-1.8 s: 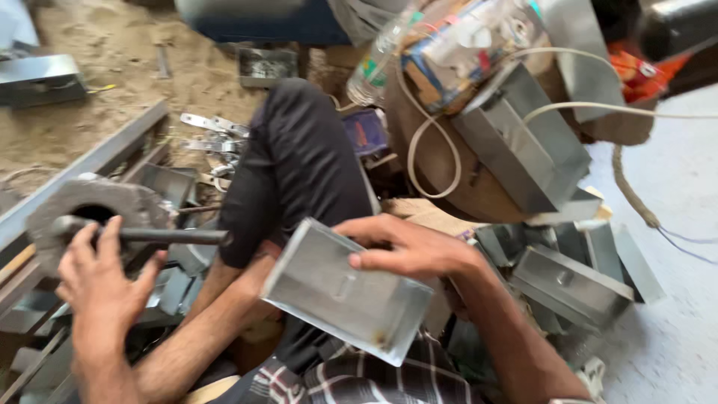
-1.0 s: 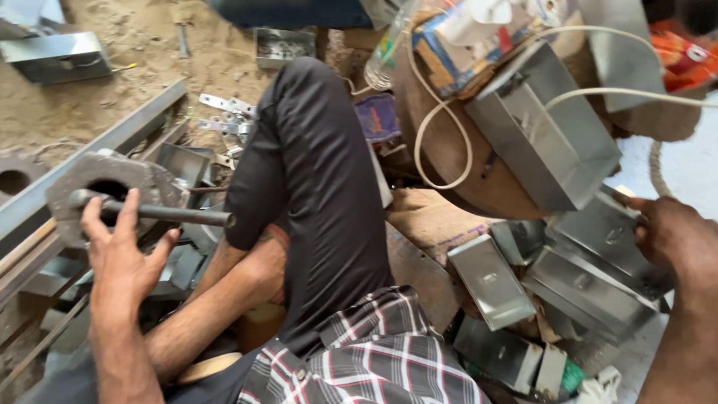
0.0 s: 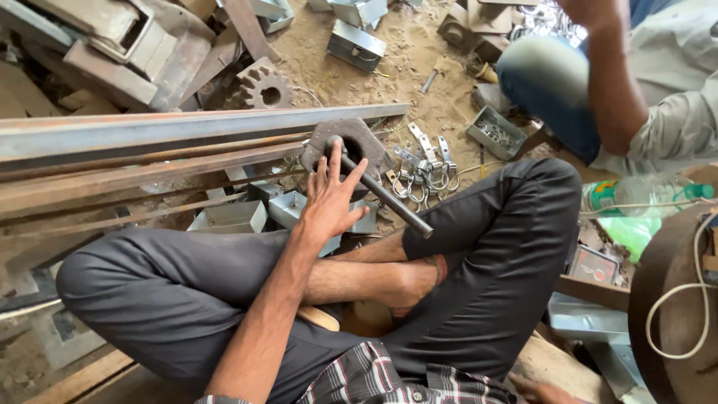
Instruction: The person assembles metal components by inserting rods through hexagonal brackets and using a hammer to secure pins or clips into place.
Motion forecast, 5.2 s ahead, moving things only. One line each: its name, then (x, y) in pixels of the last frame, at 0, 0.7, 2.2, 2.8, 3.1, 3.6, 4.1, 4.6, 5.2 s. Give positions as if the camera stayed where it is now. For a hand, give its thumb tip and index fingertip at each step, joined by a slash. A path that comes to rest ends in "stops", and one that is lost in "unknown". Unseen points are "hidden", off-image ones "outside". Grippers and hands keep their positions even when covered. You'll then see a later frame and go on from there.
steel hammer: (376, 186) (380, 187) (379, 183) (370, 167) (379, 168) (372, 125) (340, 158) (329, 174) (378, 69)
metal strap with ring: (424, 148) (418, 135) (407, 126) (303, 125) (326, 163) (325, 167) (315, 168) (311, 173) (279, 139)
left hand: (366, 213)/(365, 159) (370, 220)/(354, 151) (360, 187)/(344, 134) (311, 178)/(287, 159) (307, 200)/(293, 172) (298, 200)/(293, 187) (291, 193)/(283, 182) (289, 194)/(283, 186) (295, 178)/(272, 171)
right hand: (521, 399)/(507, 369) (428, 145)/(419, 139) (411, 137)/(425, 128) (382, 206)/(391, 174) (395, 193)/(391, 164) (392, 178)/(388, 137) (368, 196)/(357, 157) (351, 200)/(334, 165) (394, 107)/(391, 76)

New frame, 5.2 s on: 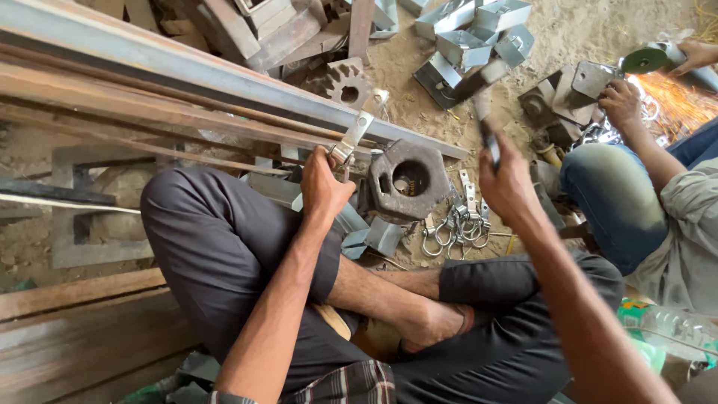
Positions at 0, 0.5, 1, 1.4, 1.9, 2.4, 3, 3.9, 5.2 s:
steel hammer: (482, 112) (451, 155) (482, 169) (503, 213) (484, 226) (445, 200) (514, 177) (464, 168) (418, 190)
metal strap with ring: (350, 137) (357, 140) (365, 129) (381, 151) (402, 184) (397, 188) (404, 184) (373, 171) (367, 174)
left hand: (350, 179)/(332, 164) (349, 182)/(330, 166) (342, 169)/(333, 147) (356, 184)/(350, 154) (359, 209)/(370, 160) (359, 215)/(364, 143) (360, 211)/(364, 140) (336, 191)/(336, 174) (337, 201)/(336, 169)
right hand: (482, 153)/(490, 124) (458, 175)/(453, 153) (483, 190)/(486, 167) (492, 246)/(509, 218) (470, 264)/(491, 236) (442, 252)/(451, 215) (486, 239)/(516, 202) (455, 223)/(477, 185) (422, 238)/(429, 201)

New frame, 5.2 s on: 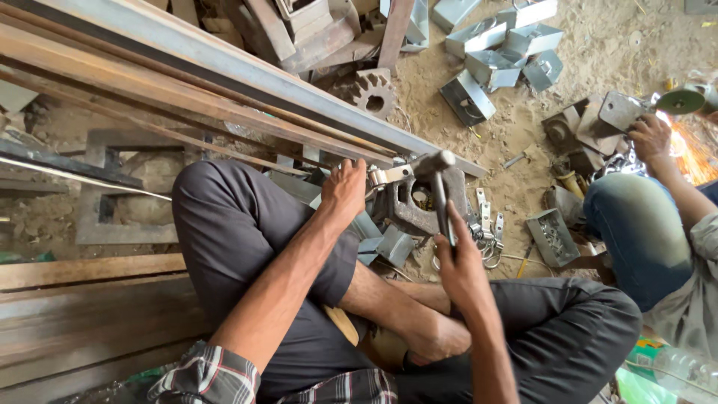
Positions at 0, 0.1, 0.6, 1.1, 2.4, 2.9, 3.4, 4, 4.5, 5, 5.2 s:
steel hammer: (440, 195) (458, 197) (478, 214) (461, 207) (454, 173) (499, 140) (454, 184) (498, 235) (493, 239) (487, 234) (488, 229)
metal strap with ring: (389, 175) (396, 170) (395, 162) (398, 168) (400, 169) (399, 172) (399, 169) (402, 163) (401, 163) (407, 172) (416, 174)
left hand: (356, 197)/(360, 166) (356, 197)/(362, 169) (360, 174)/(368, 160) (358, 191)/(365, 158) (361, 180)/(365, 171) (362, 180)/(364, 173) (364, 182)/(366, 167) (363, 194)/(364, 159) (362, 191)/(364, 162) (381, 196)/(376, 176) (406, 215)/(384, 167)
right hand: (439, 243)/(449, 208) (450, 237)/(463, 203) (467, 251)/(485, 222) (454, 246)/(472, 213) (445, 216)/(457, 215) (482, 197)/(479, 201) (456, 222)/(457, 230) (501, 245)/(491, 250) (493, 252)/(482, 256) (488, 249)/(478, 256) (486, 250)/(472, 256)

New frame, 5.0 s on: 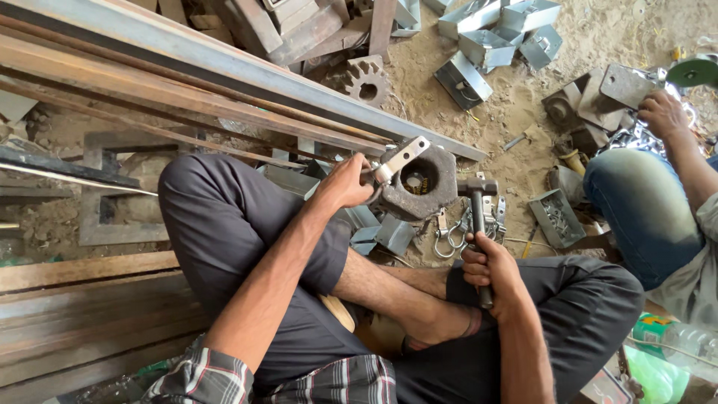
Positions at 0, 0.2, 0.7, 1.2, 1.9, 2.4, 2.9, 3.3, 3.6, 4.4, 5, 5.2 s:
steel hammer: (478, 219) (478, 215) (488, 164) (451, 178) (435, 186) (505, 133) (455, 165) (472, 158) (447, 182) (407, 175) (412, 161) (424, 164)
metal strap with ring: (395, 163) (403, 164) (408, 167) (409, 170) (403, 178) (409, 174) (408, 175) (410, 173) (406, 174) (365, 107) (348, 94) (350, 96)
left hand: (369, 188)/(364, 169) (395, 206)/(371, 159) (391, 210)/(385, 153) (388, 213)/(391, 157) (386, 217)/(391, 162) (386, 215)/(392, 159) (388, 215)/(393, 161) (388, 216)/(394, 160) (384, 210)/(387, 162) (371, 143)/(361, 122) (355, 127)/(347, 105) (354, 131)/(346, 108)
right hand: (479, 234)/(470, 242) (477, 235)/(464, 242) (473, 211)/(472, 222) (447, 212)/(451, 224) (433, 218)/(441, 225) (474, 188)/(476, 200) (452, 199)/(460, 217) (457, 205)/(463, 212) (440, 227)/(443, 235) (411, 220)/(428, 206) (429, 202)/(450, 191) (386, 209)/(377, 197)

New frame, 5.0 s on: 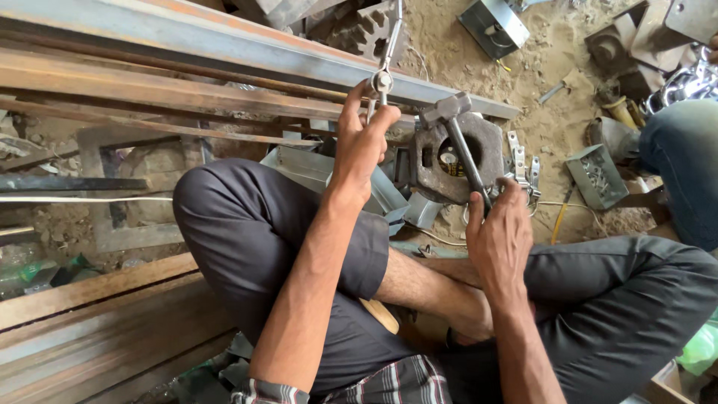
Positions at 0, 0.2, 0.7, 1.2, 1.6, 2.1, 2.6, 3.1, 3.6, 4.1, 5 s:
steel hammer: (463, 148) (480, 153) (480, 153) (480, 153) (480, 153) (480, 153) (480, 153) (480, 153) (480, 153) (461, 144) (512, 121)
metal strap with ring: (386, 70) (388, 72) (394, 66) hidden hidden hidden hidden (372, 95) (432, 112) (430, 120) (417, 132)
grey sheet metal box: hidden hidden hidden (333, 156) (390, 135) outside outside outside hidden hidden hidden
left hand: (396, 112)/(382, 82) (394, 116)/(381, 87) (391, 109)/(389, 78) (388, 113)/(383, 93) (408, 120)/(406, 97) (415, 122)/(418, 99) (390, 125)/(397, 100) (370, 120)/(386, 93) (419, 157)/(409, 112) (408, 163)/(409, 114) (387, 175)/(375, 121)
right hand: (480, 194)/(507, 180) (430, 203)/(420, 189) (349, 195)/(359, 182) (332, 171)/(334, 164) (404, 163)/(391, 149) outside outside outside (555, 262)/(535, 260) (466, 180)/(471, 160) (492, 190)/(523, 152)

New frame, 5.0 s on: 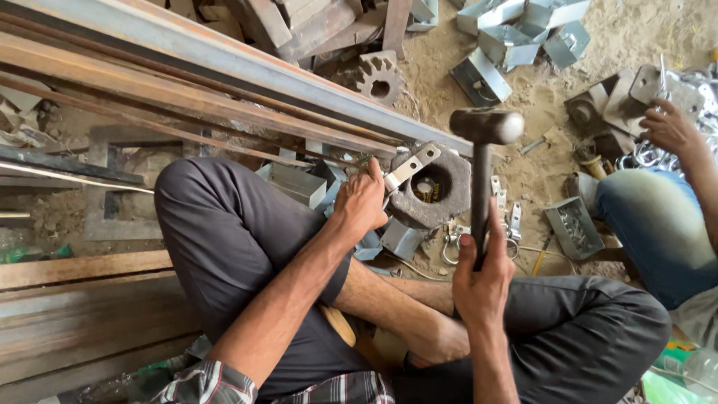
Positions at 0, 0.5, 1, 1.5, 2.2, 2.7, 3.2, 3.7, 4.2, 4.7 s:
steel hammer: (482, 171) (453, 186) (513, 175) (515, 180) (485, 192) (473, 194) (489, 194) (500, 195) (504, 191) (472, 198)
metal strap with ring: (404, 172) (400, 166) (406, 187) (425, 181) (418, 180) (419, 179) (421, 178) (418, 170) (424, 174) (417, 181)
left hand: (372, 210)/(365, 158) (374, 194)/(374, 168) (378, 179)/(382, 175) (407, 194)/(384, 172) (398, 213)/(387, 172) (399, 214)/(390, 173) (397, 212)/(390, 172) (394, 180)/(384, 184) (397, 221)/(380, 185) (399, 228)/(378, 181)
right hand: (466, 235)/(496, 200) (452, 232)/(451, 231) (488, 226)/(476, 221) (490, 234)/(488, 225) (473, 246)/(473, 241) (463, 245)/(466, 248) (474, 249)/(474, 248) (486, 244)/(476, 237) (485, 249)/(491, 235) (468, 241)/(473, 240)

